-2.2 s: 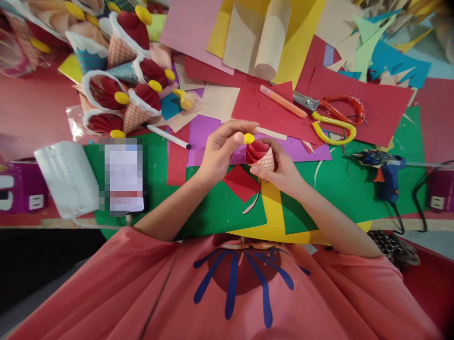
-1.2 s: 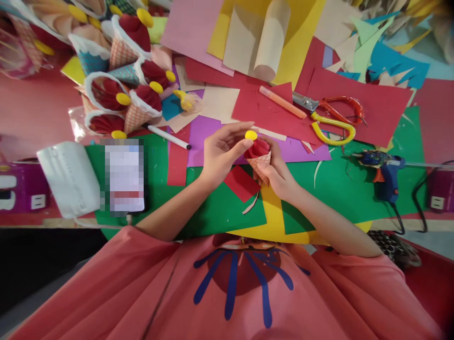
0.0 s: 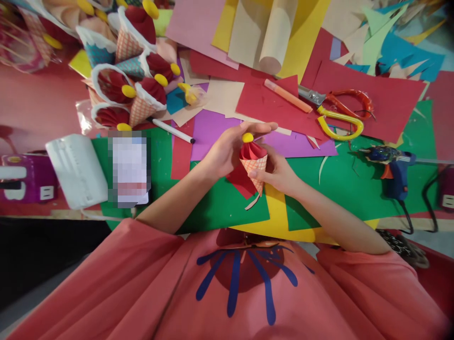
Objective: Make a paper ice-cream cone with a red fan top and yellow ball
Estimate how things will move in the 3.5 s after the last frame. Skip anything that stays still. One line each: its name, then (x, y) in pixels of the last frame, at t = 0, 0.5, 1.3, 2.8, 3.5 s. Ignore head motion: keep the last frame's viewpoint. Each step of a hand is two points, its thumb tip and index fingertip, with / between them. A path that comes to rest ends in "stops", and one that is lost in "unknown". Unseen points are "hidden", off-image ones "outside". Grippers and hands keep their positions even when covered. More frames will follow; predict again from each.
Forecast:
checkered paper cone with red fan top and yellow ball: (254, 163) (260, 158) (260, 148) (264, 140) (247, 127)
left hand: (251, 116)/(265, 136) (239, 110)/(268, 112) (259, 125)/(277, 137) (267, 138)/(265, 132) (248, 123)/(243, 114)
right hand: (245, 172)/(246, 152) (249, 169)/(254, 144) (292, 132)/(278, 109) (266, 142)/(260, 135) (271, 134)/(270, 135)

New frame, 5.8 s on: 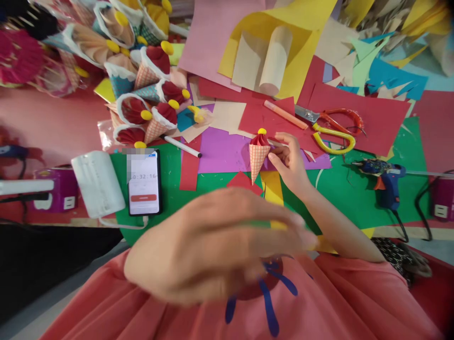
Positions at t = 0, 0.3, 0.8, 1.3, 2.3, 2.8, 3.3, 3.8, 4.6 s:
checkered paper cone with red fan top and yellow ball: (259, 155) (259, 154) (260, 154) (258, 153) (266, 146) (260, 133) (269, 142) (284, 124) (284, 124)
packet of pale pink clay: (177, 78) (177, 78) hidden hidden hidden (257, 155) (257, 161) (251, 158) (259, 159)
left hand: (257, 269)/(304, 251) (193, 131)/(182, 107) (221, 105)/(219, 85) unknown
right hand: (268, 154)/(273, 138) (268, 154)/(273, 139) (267, 154)/(271, 141) (267, 154)/(271, 141) (259, 164)/(253, 163) (270, 156)/(266, 163) (263, 157)/(278, 147) (272, 151)/(271, 155) (264, 159)/(269, 165)

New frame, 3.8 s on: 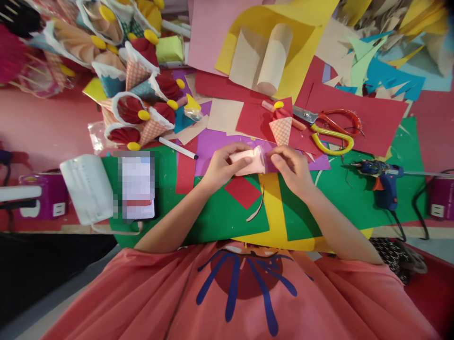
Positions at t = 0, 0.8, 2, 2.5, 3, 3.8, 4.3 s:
packet of pale pink clay: (249, 161) (257, 162) (261, 166) (259, 165) (259, 168) (256, 156) (257, 157)
left hand: (255, 158)/(251, 152) (268, 181)/(268, 155) (259, 169)/(250, 179) (259, 167)/(251, 178) (264, 173)/(251, 181) (253, 169)/(252, 177) (254, 172)/(253, 182)
right hand: (271, 154)/(269, 157) (262, 162)/(267, 167) (253, 179)/(261, 184) (256, 175)/(261, 183) (256, 175)/(264, 184) (258, 175)/(258, 181) (261, 176)/(268, 184)

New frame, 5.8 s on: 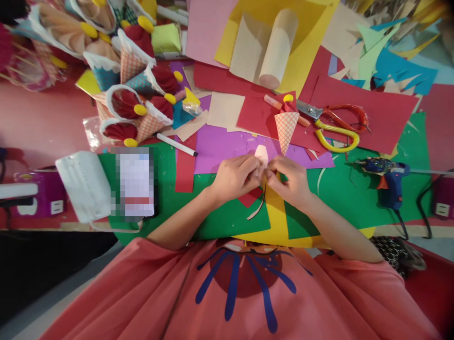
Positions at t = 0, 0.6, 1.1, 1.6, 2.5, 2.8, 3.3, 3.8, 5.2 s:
packet of pale pink clay: (261, 157) (255, 170) (251, 163) (249, 165) (251, 163) (253, 162) (249, 158) (249, 161) (254, 162)
left hand: (254, 167)/(253, 176) (268, 192)/(265, 157) (261, 168)/(255, 155) (256, 163)/(251, 168) (250, 164)/(247, 160) (256, 168)/(254, 157) (261, 169)/(254, 150) (258, 165)/(256, 157) (262, 165)/(250, 158)
right hand: (266, 171)/(271, 181) (265, 167)/(272, 175) (263, 156)/(274, 167) (262, 159)/(270, 169) (259, 170)/(258, 172) (263, 162)/(259, 161) (261, 166)/(259, 153) (260, 171)/(256, 153) (259, 170)/(258, 156)

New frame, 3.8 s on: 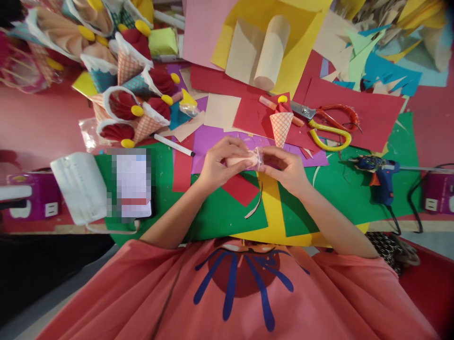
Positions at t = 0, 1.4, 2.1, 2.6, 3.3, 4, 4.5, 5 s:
packet of pale pink clay: (245, 160) (250, 161) (248, 157) (248, 156) (250, 159) (249, 161) (248, 162) (238, 147)
small lump of pale pink clay: hidden hidden hidden hidden hidden (273, 167) (272, 169) (304, 137)
left hand: (254, 163)/(252, 156) (257, 163)/(246, 157) (253, 155)/(244, 150) (250, 151)/(240, 147) (257, 160)/(247, 153) (258, 162)/(248, 154) (261, 162)/(251, 158) (240, 143)/(230, 140)
right hand: (255, 169)/(252, 152) (255, 169)/(254, 155) (259, 163)/(257, 156) (261, 161)/(259, 156) (258, 165)/(258, 163) (254, 169)/(256, 162) (256, 170)/(261, 170) (300, 132)/(289, 135)

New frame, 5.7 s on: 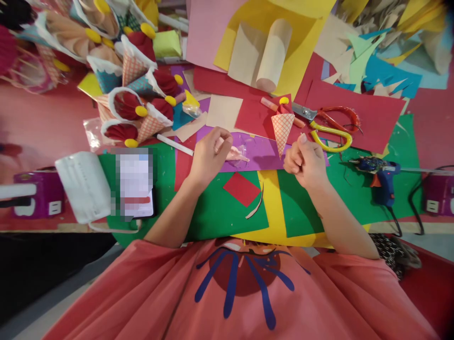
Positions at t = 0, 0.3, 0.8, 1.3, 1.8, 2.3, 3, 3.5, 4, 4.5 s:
packet of pale pink clay: (233, 153) (228, 142) (218, 129) stops
small lump of pale pink clay: (302, 140) (299, 141) (293, 157) (293, 157) (293, 157) (278, 160) (259, 164) (261, 158) (262, 160) (259, 156)
yellow clay in clear plastic bag: (191, 103) (191, 103) (183, 101) (176, 99) (180, 106) stops
left hand: (234, 137)/(230, 142) (230, 121)/(224, 120) (207, 99)/(211, 107) (214, 124)/(215, 123) (227, 127)/(222, 109) (259, 157)/(263, 136) (263, 158)/(253, 155) (263, 166)/(261, 151) (263, 168)/(262, 156) (260, 160)/(260, 150)
right hand: (315, 129)/(300, 162) (302, 133)/(289, 162) (294, 136)/(275, 148) (294, 135)/(275, 150) (292, 133)/(275, 151) (296, 124)/(284, 160) (253, 172)/(253, 154) (260, 165)/(256, 154) (258, 165)/(256, 159) (255, 173)/(255, 154)

